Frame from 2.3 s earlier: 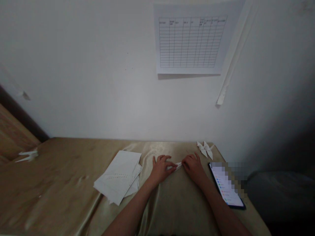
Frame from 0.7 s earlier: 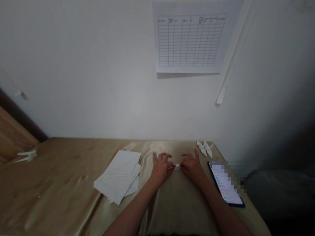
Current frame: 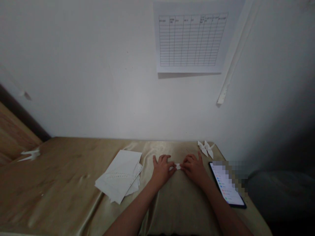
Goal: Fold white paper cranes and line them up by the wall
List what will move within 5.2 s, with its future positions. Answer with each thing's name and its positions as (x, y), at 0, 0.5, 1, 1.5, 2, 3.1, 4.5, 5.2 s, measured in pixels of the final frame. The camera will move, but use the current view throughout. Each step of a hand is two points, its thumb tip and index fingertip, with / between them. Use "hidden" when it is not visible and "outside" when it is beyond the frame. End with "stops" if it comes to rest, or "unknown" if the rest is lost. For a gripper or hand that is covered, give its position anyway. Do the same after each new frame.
left hand: (175, 169)/(175, 167) (175, 172)/(176, 169) (175, 170)/(175, 167) (176, 170)/(178, 166) (176, 169)/(177, 166) (177, 170)/(179, 161) (175, 170)/(175, 164) (175, 170)/(175, 166)
right hand: (183, 168)/(180, 167) (183, 164)/(181, 163) (182, 168)/(180, 168) (181, 168)/(178, 167) (180, 167)/(178, 166) (181, 167)/(178, 164) (179, 168)/(176, 165) (182, 164)/(181, 161)

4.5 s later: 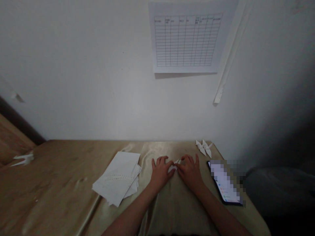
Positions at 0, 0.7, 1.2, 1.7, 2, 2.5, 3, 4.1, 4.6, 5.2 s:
partly folded white paper crane: (175, 166) (176, 166) (173, 170) stops
left hand: (174, 170)/(173, 164) (174, 170)/(173, 165) (170, 170)/(172, 167) (172, 170)/(172, 169) (172, 170)/(172, 168) (171, 181)/(171, 169) (170, 189)/(172, 170) (172, 179)/(172, 171) (172, 173)/(173, 172) (171, 170)/(172, 170)
right hand: (178, 168)/(175, 165) (181, 164)/(180, 161) (178, 167)/(180, 159) (177, 168)/(175, 165) (175, 172)/(175, 166) (174, 184)/(176, 165) (175, 188)/(176, 165) (180, 172)/(176, 173) (179, 172)/(176, 173) (178, 169)/(177, 170)

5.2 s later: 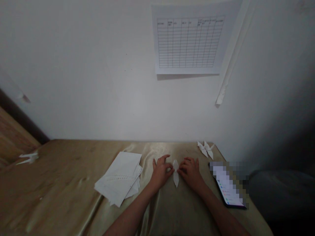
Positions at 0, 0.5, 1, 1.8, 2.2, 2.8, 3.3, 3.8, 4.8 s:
partly folded white paper crane: (176, 174) (176, 174) (176, 173) (176, 173) (176, 174) (176, 174) (176, 173) (177, 172) (180, 164)
left hand: (172, 171)/(173, 171) (172, 172)/(173, 172) (172, 171)/(172, 172) (173, 172)/(176, 169) (173, 171)/(175, 165) (175, 170)/(175, 159) (175, 170)/(173, 160) (173, 169)/(174, 162) (172, 164)/(173, 160)
right hand: (179, 170)/(178, 171) (179, 170)/(179, 171) (179, 169)/(179, 170) (178, 170)/(178, 168) (178, 170)/(177, 167) (179, 170)/(176, 161) (181, 166)/(179, 164) (178, 169)/(177, 166) (183, 166)/(183, 166)

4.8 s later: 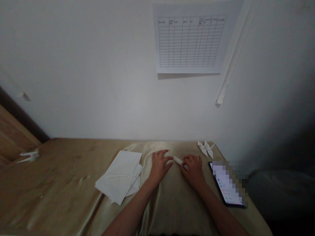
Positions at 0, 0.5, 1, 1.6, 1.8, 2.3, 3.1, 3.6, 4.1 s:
partly folded white paper crane: (180, 163) (178, 169) (176, 171) (176, 171) (176, 171) (176, 168) (176, 164) stops
left hand: (172, 164)/(173, 159) (173, 166)/(173, 163) (174, 169)/(174, 164) (171, 174)/(175, 167) (171, 175)/(174, 168) (173, 171)/(175, 170) (174, 170)/(173, 168) (174, 168)/(174, 167) (174, 169)/(173, 162)
right hand: (183, 165)/(183, 165) (180, 166)/(177, 167) (180, 168)/(177, 168) (182, 171)/(177, 171) (181, 171)/(177, 171) (181, 170)/(177, 170) (179, 168)/(178, 169) (179, 167)/(178, 168) (180, 167)/(178, 164)

